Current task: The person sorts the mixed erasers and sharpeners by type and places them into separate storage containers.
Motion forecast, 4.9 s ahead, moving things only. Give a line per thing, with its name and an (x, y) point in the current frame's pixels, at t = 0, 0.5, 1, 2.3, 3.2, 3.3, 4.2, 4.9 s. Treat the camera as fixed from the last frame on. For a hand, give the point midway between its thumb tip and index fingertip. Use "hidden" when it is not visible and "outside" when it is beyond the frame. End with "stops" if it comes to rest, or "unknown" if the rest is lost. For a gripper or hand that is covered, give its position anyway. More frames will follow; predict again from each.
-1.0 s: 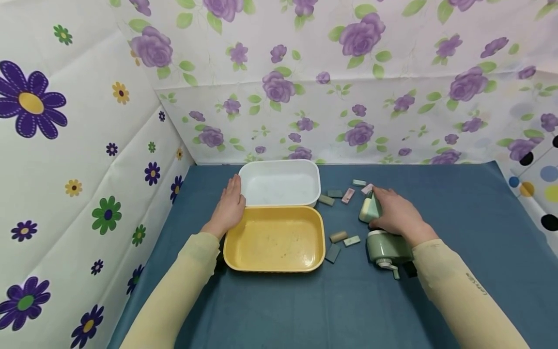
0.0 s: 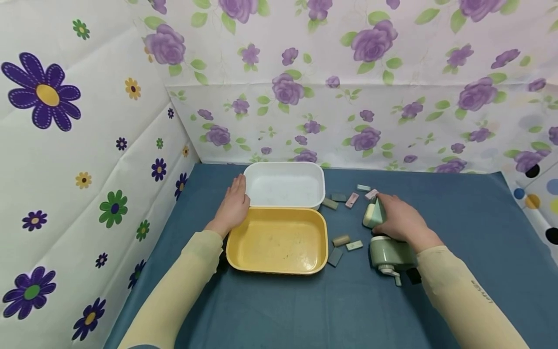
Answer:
mint green pencil sharpener: (375, 214) (375, 215) (374, 211) (329, 182) (283, 186) (279, 186) (268, 191) (262, 192)
right hand: (369, 210) (369, 210) (368, 207) (323, 179) (279, 180) (276, 182) (266, 185) (259, 189)

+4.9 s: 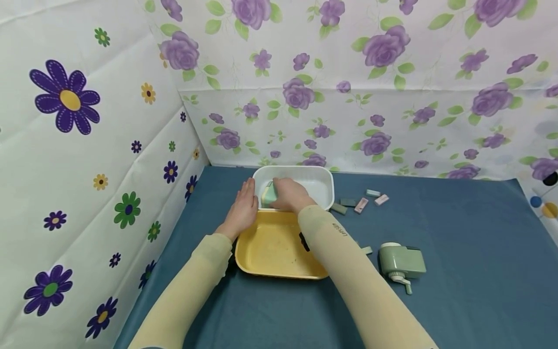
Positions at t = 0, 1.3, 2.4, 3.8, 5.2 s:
right hand: (268, 192) (271, 193) (271, 193) (289, 189) (358, 210)

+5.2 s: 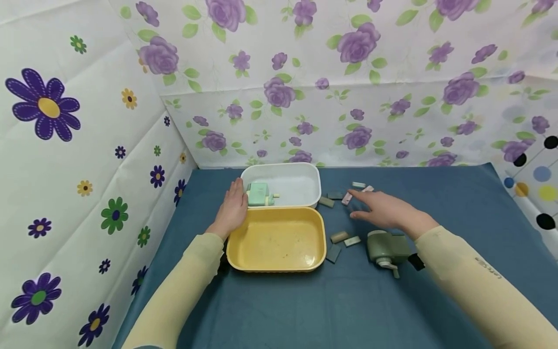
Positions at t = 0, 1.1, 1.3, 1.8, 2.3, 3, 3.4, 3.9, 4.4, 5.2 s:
right hand: (343, 203) (382, 229) (384, 239) (377, 254) (373, 236) (380, 242) (380, 241) (380, 240) stops

